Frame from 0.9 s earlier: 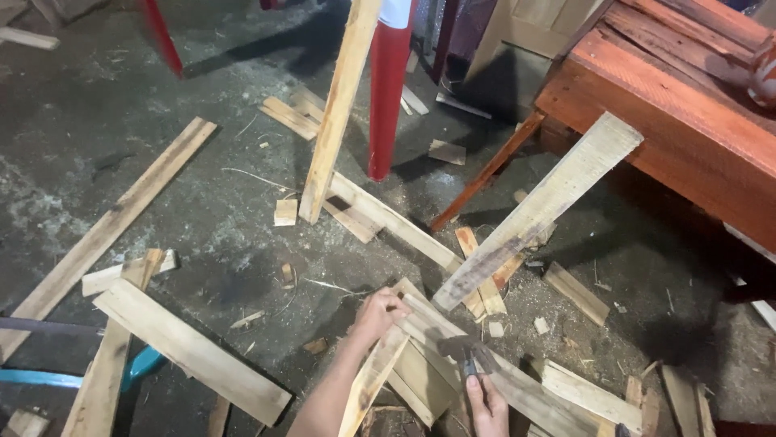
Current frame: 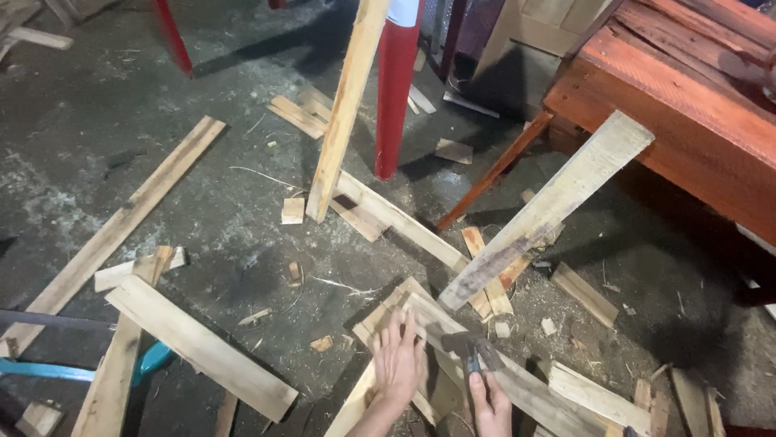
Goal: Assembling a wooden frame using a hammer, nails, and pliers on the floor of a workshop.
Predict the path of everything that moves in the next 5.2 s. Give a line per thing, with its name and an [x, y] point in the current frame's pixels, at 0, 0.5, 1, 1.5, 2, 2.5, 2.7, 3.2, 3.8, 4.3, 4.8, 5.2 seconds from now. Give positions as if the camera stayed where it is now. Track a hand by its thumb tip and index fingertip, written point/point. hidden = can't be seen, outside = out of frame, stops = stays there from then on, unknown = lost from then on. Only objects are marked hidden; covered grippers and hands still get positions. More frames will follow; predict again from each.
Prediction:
claw hammer with black grip: [474, 364] [464, 338] [455, 309] [433, 302] [448, 327] [443, 328] [447, 332] [451, 339] [448, 332] [470, 344] [448, 329] [452, 327]
left hand: [421, 339]/[409, 306] [417, 338]/[410, 307] [413, 338]/[413, 307] [416, 338]/[411, 309] [396, 351]/[409, 307] [396, 351]/[409, 309] [395, 353]/[408, 309] [399, 350]/[410, 304] [396, 351]/[413, 309] [418, 338]/[416, 310] [396, 354]/[414, 311] [393, 351]/[416, 311]
right hand: [476, 375]/[477, 373] [464, 346]/[459, 357] [438, 313]/[445, 296] [432, 319]/[429, 306] [435, 334]/[438, 320] [441, 330]/[451, 319] [441, 334]/[456, 319] [448, 343]/[451, 330] [447, 336]/[461, 326] [468, 349]/[460, 343] [441, 331]/[457, 319] [446, 328]/[457, 315]

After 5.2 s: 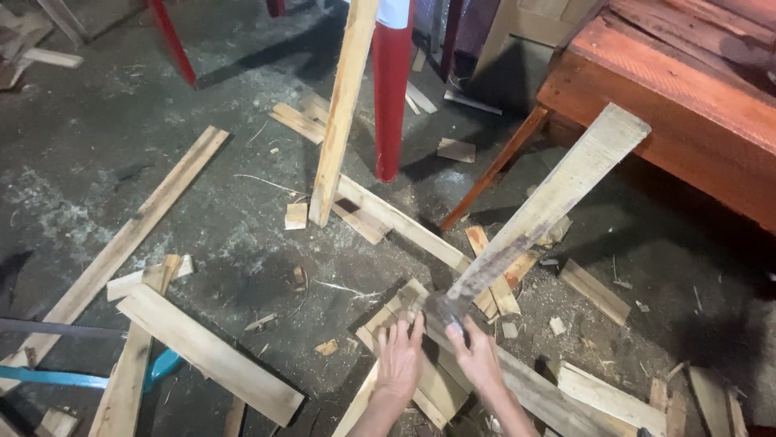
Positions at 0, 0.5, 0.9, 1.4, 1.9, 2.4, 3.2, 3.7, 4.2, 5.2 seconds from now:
claw hammer with black grip: [455, 327] [480, 339] [483, 359] [477, 352] [453, 379] [445, 360] [468, 347] [450, 323] [458, 337] [591, 434]
left hand: [396, 352]/[418, 311] [424, 332]/[417, 307] [414, 331]/[427, 289] [415, 339]/[425, 292] [412, 303]/[421, 293] [413, 301]/[422, 296] [407, 309]/[418, 294] [400, 320]/[411, 304] [400, 314]/[412, 312] [431, 355]/[404, 301]
right hand: [448, 328]/[460, 314] [476, 346]/[470, 338] [480, 365]/[473, 363] [472, 355]/[465, 357] [436, 377]/[440, 378] [431, 353]/[434, 354] [469, 353]/[458, 364] [449, 328]/[447, 327] [454, 345]/[462, 368] outside/[574, 422]

